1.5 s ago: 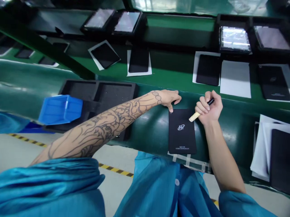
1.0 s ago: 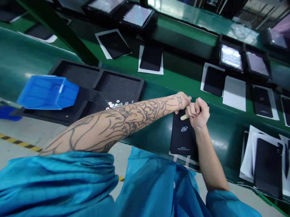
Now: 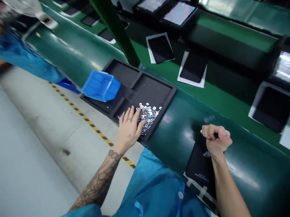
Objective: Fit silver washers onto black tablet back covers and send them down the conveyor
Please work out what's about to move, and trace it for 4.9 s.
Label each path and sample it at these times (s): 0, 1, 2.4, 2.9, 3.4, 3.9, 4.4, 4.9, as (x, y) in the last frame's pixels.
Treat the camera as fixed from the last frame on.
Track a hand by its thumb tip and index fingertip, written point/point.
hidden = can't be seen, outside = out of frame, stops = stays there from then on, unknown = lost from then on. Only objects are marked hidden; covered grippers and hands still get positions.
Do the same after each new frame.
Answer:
black pen tool with cream tip: (212, 134) (217, 136) outside (289, 126) outside (213, 141) (243, 153) (243, 154)
black tablet back cover: (203, 159) (203, 159) outside outside stops
black tablet back cover: (272, 110) (272, 110) (272, 110) outside outside (209, 156) (204, 151) (204, 151)
left hand: (142, 121)/(139, 110) (148, 104)/(146, 104) unknown
right hand: (219, 130)/(216, 142) (224, 133)/(212, 142) outside (283, 126)/(285, 123) outside (204, 139)/(201, 138) (259, 136)/(250, 135) (256, 134)/(247, 134)

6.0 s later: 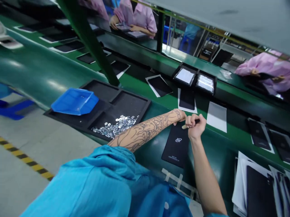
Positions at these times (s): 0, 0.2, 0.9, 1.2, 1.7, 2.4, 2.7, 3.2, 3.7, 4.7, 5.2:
black pen tool with cream tip: (191, 124) (182, 120) (177, 120) (178, 118) (178, 120) (178, 120) (177, 120) (177, 120) (177, 121) (177, 116) (252, 125)
white protective sheet: (217, 116) (217, 116) (217, 116) (217, 116) (217, 116) (217, 116) (217, 116) (217, 116) (217, 116) (217, 116) (243, 123)
handful of silver washers: hidden hidden hidden hidden (127, 125) (115, 118) (113, 115) (110, 114) (112, 115) hidden hidden
right hand: (202, 113)/(195, 126) (187, 109)/(186, 120) (181, 112)/(180, 123) (180, 111)/(180, 122) (185, 113)/(183, 121) (186, 114)/(183, 123) (182, 114)/(182, 122) (181, 113)/(181, 122) (181, 110)/(180, 120) (181, 107)/(177, 118) (241, 118)/(243, 121)

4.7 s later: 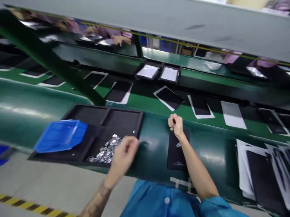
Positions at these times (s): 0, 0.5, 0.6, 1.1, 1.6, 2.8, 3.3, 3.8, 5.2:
black pen tool with cream tip: (173, 124) (244, 113) (240, 112) (205, 159) hidden (194, 112) (217, 112) (198, 159) (200, 121)
black tablet back cover: (178, 149) (180, 150) (180, 149) (192, 142) hidden (235, 116) stops
black tablet back cover: (200, 104) (200, 104) (200, 104) (200, 104) (200, 104) (184, 108) (203, 102) (177, 142) (174, 149)
white protective sheet: (233, 115) (234, 114) (234, 114) (253, 125) (253, 125) (253, 125) (253, 125) (253, 125) hidden
silver washer: hidden (171, 132) (170, 133) (181, 128) hidden hidden hidden hidden hidden
left hand: (136, 145)/(138, 144) (174, 168)/(183, 159) (175, 168)/(183, 157) (184, 165)/(184, 160) (165, 147)/(163, 148) (170, 153)/(169, 156) (162, 150)/(163, 151) (164, 141)/(165, 140) (165, 131)/(164, 131)
right hand: (174, 114)/(173, 126) (232, 109)/(235, 110) (227, 112)/(230, 114) (197, 147)/(194, 143) unknown

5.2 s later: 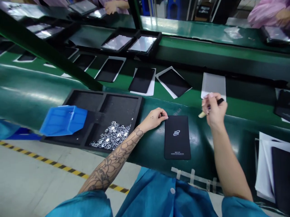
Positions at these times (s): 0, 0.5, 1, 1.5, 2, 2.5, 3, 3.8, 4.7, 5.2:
black pen tool with cream tip: (211, 108) (207, 109) (204, 108) (167, 113) (162, 112) (162, 114) (165, 113) (201, 158) (224, 87) (224, 99)
black tablet back cover: (177, 137) (177, 137) (177, 137) (177, 137) (177, 137) (177, 137) (177, 137) (180, 135) (259, 90) (259, 90)
black tablet back cover: (174, 82) (174, 82) (174, 82) (174, 82) (174, 82) (174, 82) (174, 82) (174, 82) (200, 89) (210, 92)
silver washer: (167, 118) (166, 118) hidden hidden hidden hidden hidden (173, 116) hidden hidden
left hand: (166, 118)/(165, 119) (167, 118)/(165, 118) (170, 120)/(170, 111) (117, 125)/(116, 120) (115, 130)/(116, 123) (129, 120)/(134, 118) (129, 119)/(132, 120) (176, 154)/(176, 156) (167, 139)/(167, 142) (169, 139)/(170, 139)
right hand: (209, 95)/(205, 99) (220, 96)/(208, 105) (225, 95)/(206, 111) (168, 104)/(172, 118) (161, 107)/(168, 118) (162, 107)/(169, 118) (165, 109)/(169, 120) (191, 146)/(191, 141) (219, 90)/(221, 88) (221, 99)/(222, 97)

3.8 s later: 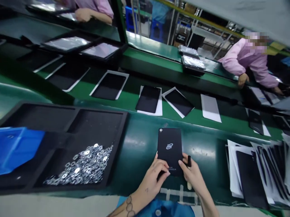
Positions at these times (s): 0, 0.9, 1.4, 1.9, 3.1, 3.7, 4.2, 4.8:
black pen tool with cream tip: (189, 171) (202, 103) (202, 113) (209, 120) (191, 169) (202, 116) (192, 108) (185, 121)
black tablet back cover: (170, 151) (230, 115) stops
black tablet back cover: (179, 102) (184, 104) (192, 106) (194, 118) (176, 150) (168, 153) stops
white protective sheet: (174, 108) (174, 108) (174, 108) (174, 108) (174, 108) (203, 107) (201, 110) (202, 111)
left hand: (166, 171)/(167, 174) (157, 156)/(157, 160) (158, 156)/(160, 156) (156, 157)/(157, 158) (152, 147)/(151, 147) (160, 131)/(160, 132) (160, 132)/(159, 128) (160, 131)/(165, 126)
right hand: (180, 161)/(179, 155) (198, 105)/(199, 103) (201, 113)/(201, 110) (206, 121)/(204, 118) (166, 178)/(163, 168) (198, 115)/(202, 113) (190, 111)/(191, 108) (192, 110)/(187, 125)

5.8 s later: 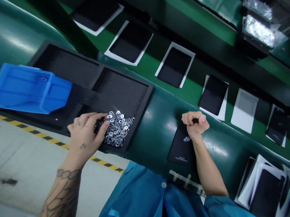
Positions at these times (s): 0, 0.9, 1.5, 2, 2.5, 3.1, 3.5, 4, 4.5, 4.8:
black pen tool with cream tip: (193, 121) (192, 120) (192, 121) (215, 149) (233, 171) (250, 120) (232, 104) (276, 149) (240, 140) (226, 136)
black tablet back cover: (184, 143) (184, 143) (184, 143) (188, 144) (226, 143) (285, 128) outside stops
black tablet back cover: (213, 95) (213, 95) (213, 95) (213, 95) (213, 95) (213, 95) (235, 101) (285, 152) (196, 153) (193, 148)
silver washer: hidden hidden hidden (184, 120) (215, 114) hidden hidden hidden hidden hidden
left hand: (106, 121)/(105, 116) (107, 118)/(109, 116) (132, 117)/(134, 115) (176, 163)/(181, 162) (184, 155)/(181, 157) (175, 153)/(175, 154) (177, 152)/(177, 154) (177, 150)/(176, 153) (174, 136)/(172, 136) (185, 126)/(184, 127)

